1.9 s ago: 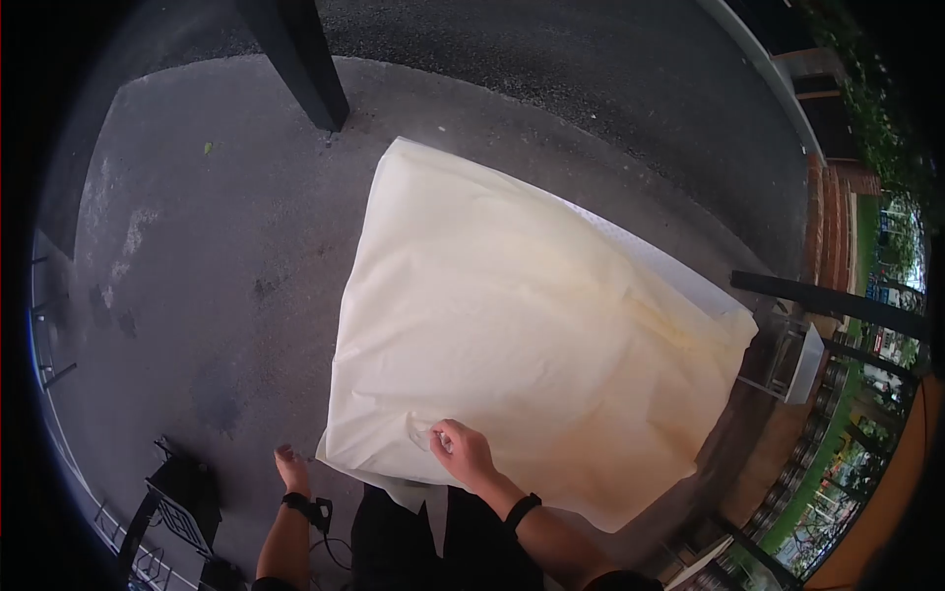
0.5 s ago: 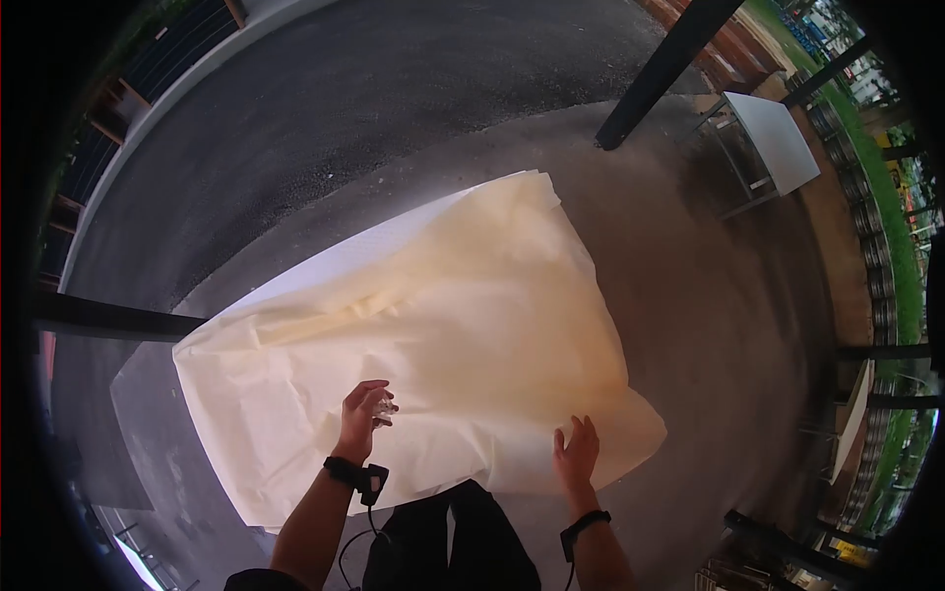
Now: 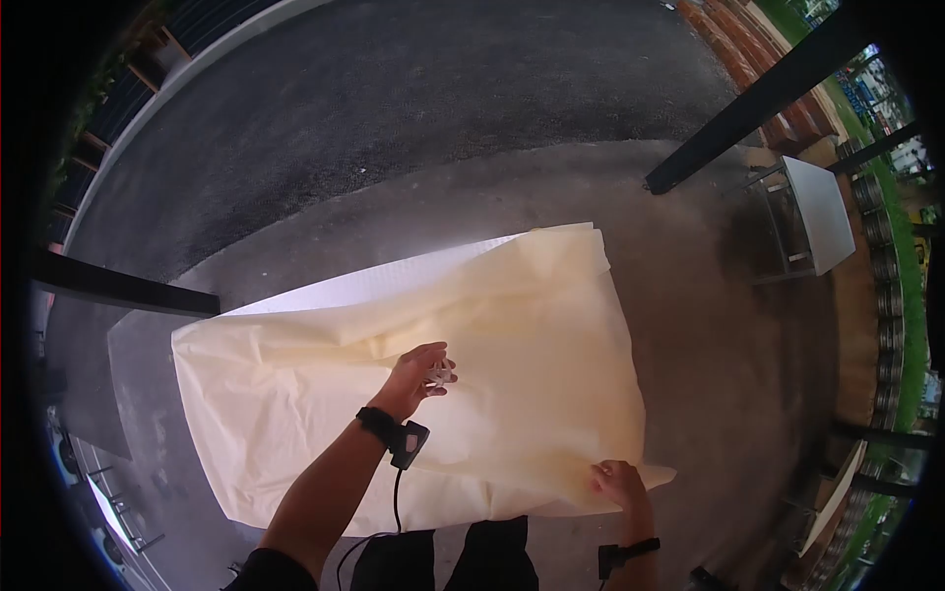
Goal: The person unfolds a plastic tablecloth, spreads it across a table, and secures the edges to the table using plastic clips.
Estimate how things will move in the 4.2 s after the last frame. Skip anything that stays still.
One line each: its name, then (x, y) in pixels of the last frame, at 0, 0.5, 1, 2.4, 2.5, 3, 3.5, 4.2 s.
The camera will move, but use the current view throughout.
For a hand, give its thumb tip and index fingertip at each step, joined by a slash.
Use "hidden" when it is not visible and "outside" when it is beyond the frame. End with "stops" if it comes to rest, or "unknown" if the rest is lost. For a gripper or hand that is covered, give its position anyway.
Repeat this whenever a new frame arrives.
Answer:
cream plastic tablecloth: (421, 384) (441, 361) (422, 359) (432, 356) (436, 344) (463, 352) (471, 359) (437, 373)
bunch of clear plastic clips: (440, 375) (462, 460) (487, 416) (496, 411) (495, 411) (474, 390) (468, 394) (469, 401)
left hand: (441, 355)/(447, 349) (462, 425)/(465, 423) (494, 400)/(467, 370) (503, 393)/(490, 358) (503, 392)/(491, 357) (499, 391)/(491, 360) (504, 396)/(491, 364) (495, 396)/(481, 368)
right hand: (598, 467)/(602, 474) (720, 291)/(713, 263) (563, 260)/(558, 242) (651, 300)/(658, 298) (661, 325)/(673, 319) (638, 477)/(619, 475) (634, 470)/(617, 458) (628, 465)/(618, 463)

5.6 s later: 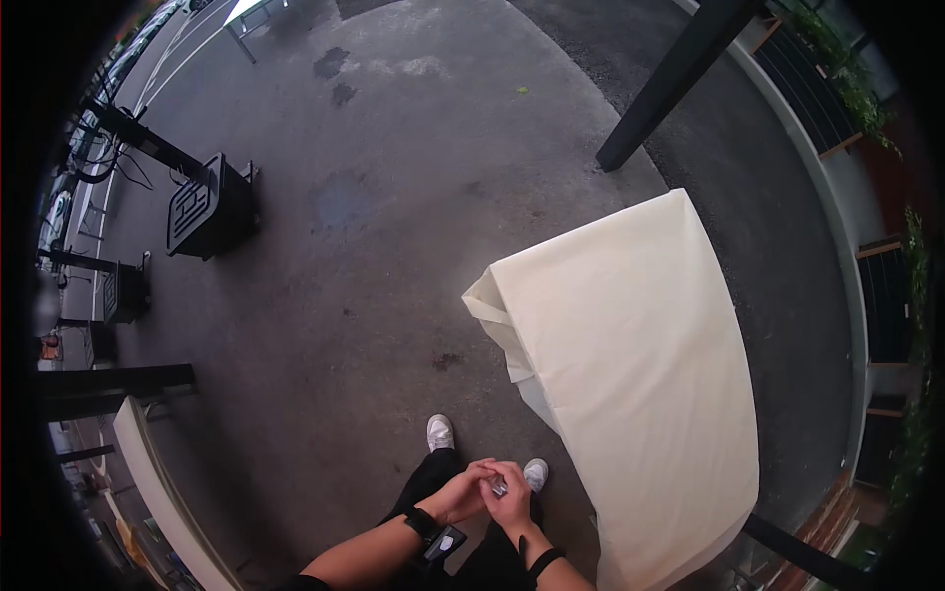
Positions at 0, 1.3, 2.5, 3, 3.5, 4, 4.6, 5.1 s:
cream plastic tablecloth: (642, 384) (642, 384) (647, 388) (626, 389) (638, 402) (637, 393) (641, 376) (655, 366)
bunch of clear plastic clips: (498, 485) (599, 306) (660, 270) stops
left hand: (492, 474)/(499, 467) (475, 111)/(476, 118) (694, 219)/(693, 222) (703, 219)/(705, 222) (715, 224)/(713, 224) (724, 221)/(722, 221) (701, 190)/(698, 206) (704, 198)/(698, 194)
right hand: (485, 481)/(491, 466) (575, 302)/(601, 322) (497, 295)/(489, 288) (474, 278)/(475, 298) (463, 297)/(466, 302) (438, 269)/(446, 277) (462, 288)/(478, 297) (462, 281)/(469, 288)

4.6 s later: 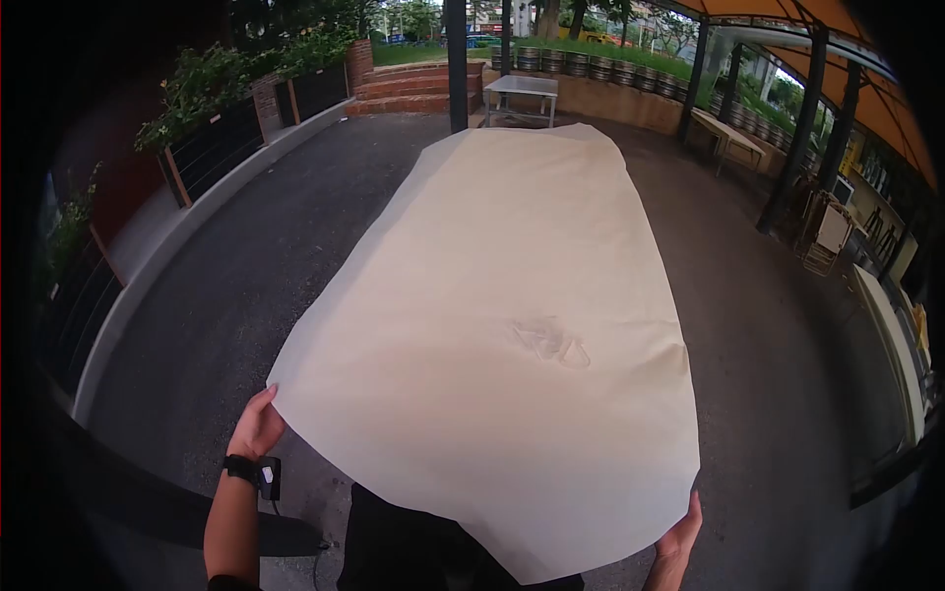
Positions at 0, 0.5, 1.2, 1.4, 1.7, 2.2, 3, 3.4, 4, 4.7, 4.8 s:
cream plastic tablecloth: (517, 303) (473, 303) (501, 306) (502, 300) (522, 307) (533, 315) (498, 292) (529, 302) (547, 309) (537, 298) (535, 297)
left hand: (272, 385)/(293, 379) (270, 381)/(272, 394) (240, 382)/(246, 396) (248, 382)/(262, 390) (266, 393)/(279, 403) (248, 385)/(267, 379) (303, 408)/(302, 405) (316, 417)/(304, 370) (280, 418)/(275, 398) (643, 484)/(631, 466) (636, 475)/(631, 464)
right hand: (692, 490)/(675, 475) (700, 493)/(689, 485) (717, 503)/(705, 485) (707, 501)/(697, 484) (689, 499)/(677, 481) (693, 438)/(680, 425) (701, 464)/(700, 460) (676, 475)/(694, 450) (664, 484)/(673, 478) (633, 506)/(640, 494) (652, 496)/(641, 486)

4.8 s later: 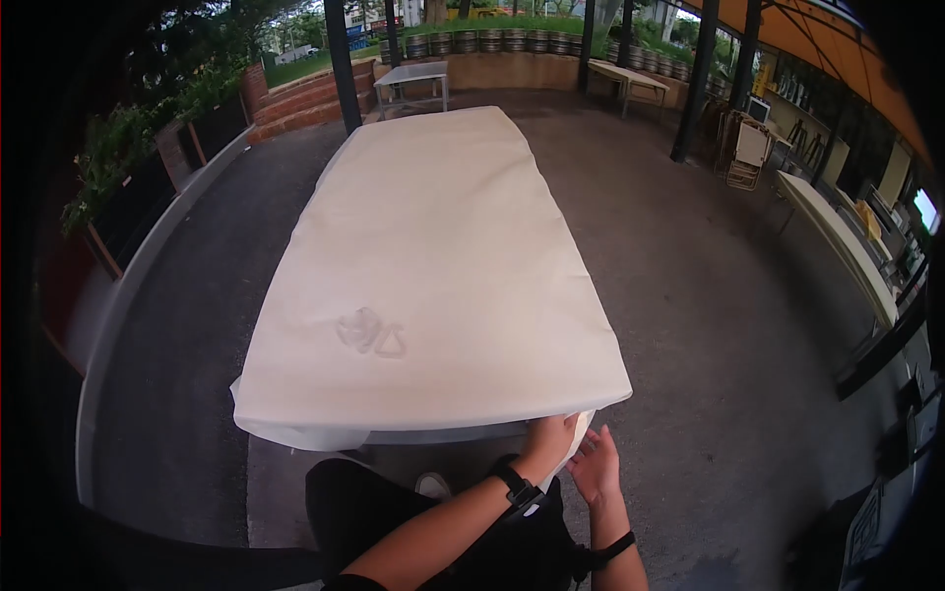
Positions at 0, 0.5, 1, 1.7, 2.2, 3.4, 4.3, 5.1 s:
cream plastic tablecloth: (428, 263) (438, 267) (438, 266) (421, 265) (419, 266) (340, 291) (352, 281) (340, 299)
left hand: (576, 412)/(569, 402) (562, 403)/(563, 397) (524, 418)/(536, 430) (530, 387)/(549, 383) (546, 418)/(551, 393) (246, 426)/(220, 392) (284, 438)/(291, 431) (283, 434)/(290, 424)
right hand: (602, 430)/(589, 423) (585, 426)/(582, 410) (560, 397)/(553, 392) (587, 436)/(577, 435) outside/(702, 569) (586, 385)/(565, 353) (351, 471)/(352, 425) (316, 459)/(323, 414)

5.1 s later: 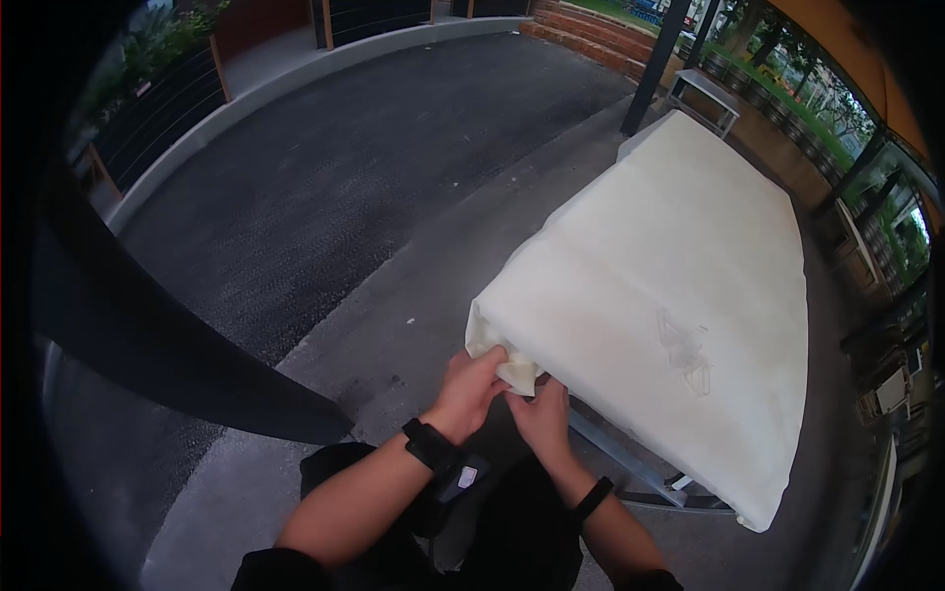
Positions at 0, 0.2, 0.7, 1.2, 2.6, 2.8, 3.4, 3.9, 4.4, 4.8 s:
cream plastic tablecloth: (672, 288) (669, 289) (677, 288) (684, 294) (698, 300) (697, 301) (709, 299) stops
left hand: (502, 354)/(504, 342) (489, 345)/(490, 348) (524, 344)/(527, 332) (526, 343)/(527, 332) (506, 346)/(523, 337) (505, 334)/(533, 325) (529, 315)/(557, 307) (535, 291)/(569, 289) stops
right hand: (501, 394)/(543, 357) (542, 361)/(546, 348) (523, 412)/(522, 400) (526, 374)/(535, 350) (592, 345)/(576, 327) (604, 360)/(588, 334) (633, 383)/(618, 354) (679, 450)/(681, 411) (685, 471)/(700, 424) (725, 507)/(725, 470)

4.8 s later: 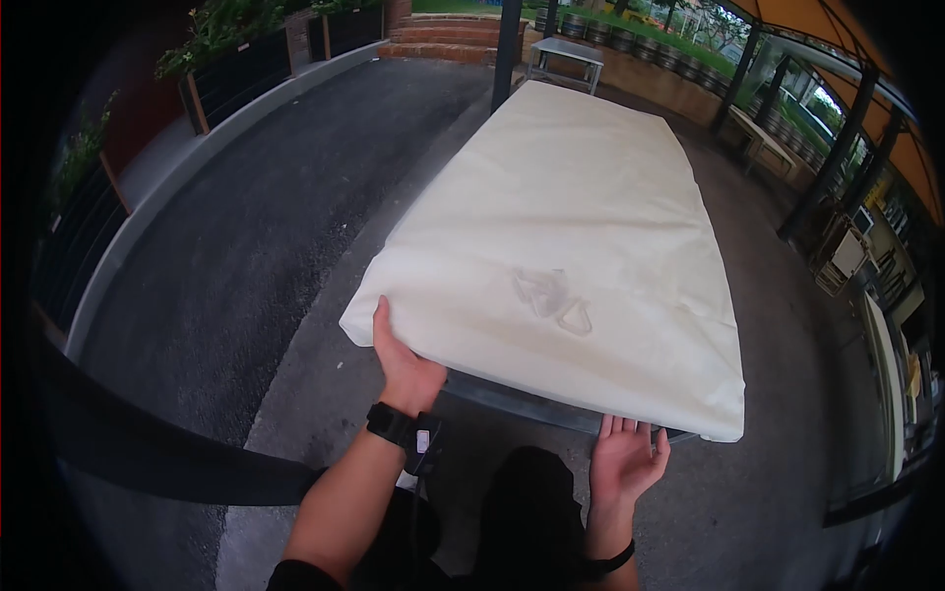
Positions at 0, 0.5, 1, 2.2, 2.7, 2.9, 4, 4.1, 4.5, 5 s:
cream plastic tablecloth: (564, 236) (567, 238) (568, 237) (556, 238) (538, 246) stops
single clear plastic clip: (574, 318) (574, 318) (574, 318) (573, 325) (400, 375) (409, 375) (403, 348) (404, 346) (399, 337) (407, 314)
left hand: (381, 298)/(419, 284) (386, 300)/(424, 286) (388, 300)/(424, 285) (379, 330)/(414, 314) (388, 381)/(406, 373) (394, 378)/(407, 369) (393, 343)/(408, 343) (394, 345)/(408, 344) (391, 332)/(416, 332) (403, 310)/(411, 301)
right hand: (666, 432)/(652, 396) (679, 404)/(660, 368) (669, 410)/(665, 369) (564, 344)/(572, 343) (403, 401)/(404, 393) (400, 391)/(399, 383) (391, 359)/(389, 358) (390, 355)/(386, 354) (416, 384)/(416, 373) (585, 288)/(566, 269)

